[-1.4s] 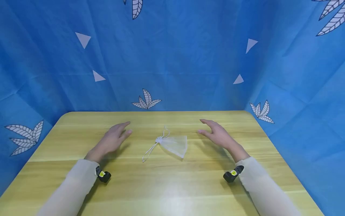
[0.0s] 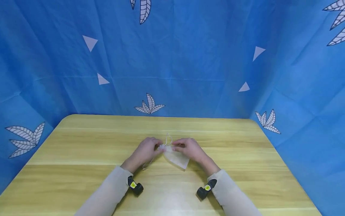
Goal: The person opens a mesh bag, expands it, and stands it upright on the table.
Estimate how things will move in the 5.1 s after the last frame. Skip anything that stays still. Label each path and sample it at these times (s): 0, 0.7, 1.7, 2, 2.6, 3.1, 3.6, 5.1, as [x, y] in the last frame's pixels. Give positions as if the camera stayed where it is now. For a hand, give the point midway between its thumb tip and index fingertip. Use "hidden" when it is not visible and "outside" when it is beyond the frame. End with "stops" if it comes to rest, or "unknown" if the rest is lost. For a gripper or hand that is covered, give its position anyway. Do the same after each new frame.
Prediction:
white mesh drawstring bag: [176, 156] [175, 152] [171, 160] [173, 162] [168, 162] [168, 159] [164, 157] [171, 157]

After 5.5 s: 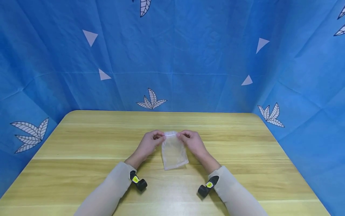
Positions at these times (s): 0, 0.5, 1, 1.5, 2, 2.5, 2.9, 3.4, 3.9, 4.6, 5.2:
white mesh drawstring bag: [174, 151] [174, 150] [177, 152] [178, 151] [178, 150] [179, 147] [177, 148] [172, 148] [174, 145] [168, 145] [168, 143]
left hand: [167, 137] [165, 136] [168, 136] [166, 135] [165, 134] [167, 135] [168, 136] [164, 134] [162, 130] [163, 132] [160, 129]

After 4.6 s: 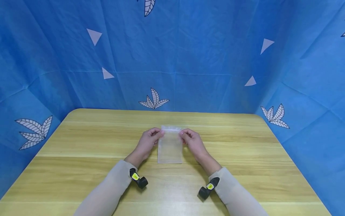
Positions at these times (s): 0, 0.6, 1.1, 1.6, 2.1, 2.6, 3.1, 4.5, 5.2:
white mesh drawstring bag: [170, 145] [170, 143] [171, 145] [172, 145] [169, 144] [174, 145] [176, 144] [173, 136] [179, 128]
left hand: [165, 132] [162, 129] [165, 130] [164, 131] [161, 129] [164, 131] [168, 133] [168, 133] [174, 139]

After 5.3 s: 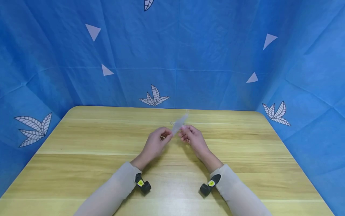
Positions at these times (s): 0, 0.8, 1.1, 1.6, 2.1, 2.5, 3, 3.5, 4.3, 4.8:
white mesh drawstring bag: [180, 125] [168, 129] [170, 130] [172, 135] [173, 133] [171, 131] [173, 135] [171, 143] stops
right hand: [182, 128] [178, 132] [178, 132] [177, 133] [178, 132] [176, 132] [178, 132] [179, 134] [178, 133] [178, 131]

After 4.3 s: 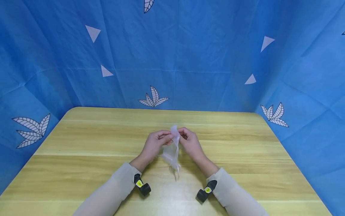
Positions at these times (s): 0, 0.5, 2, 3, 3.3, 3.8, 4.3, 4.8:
white mesh drawstring bag: [172, 148] [170, 146] [174, 137] [172, 138] [171, 138] [172, 140] [172, 140] [169, 139]
left hand: [174, 134] [171, 132] [170, 130] stops

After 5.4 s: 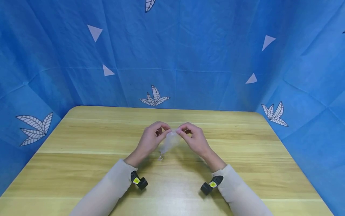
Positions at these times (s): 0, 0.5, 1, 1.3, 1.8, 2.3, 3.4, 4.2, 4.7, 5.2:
white mesh drawstring bag: [170, 140] [175, 131] [174, 134] [172, 130] [172, 131] [172, 132] [172, 130] [175, 135] [174, 133] [173, 129]

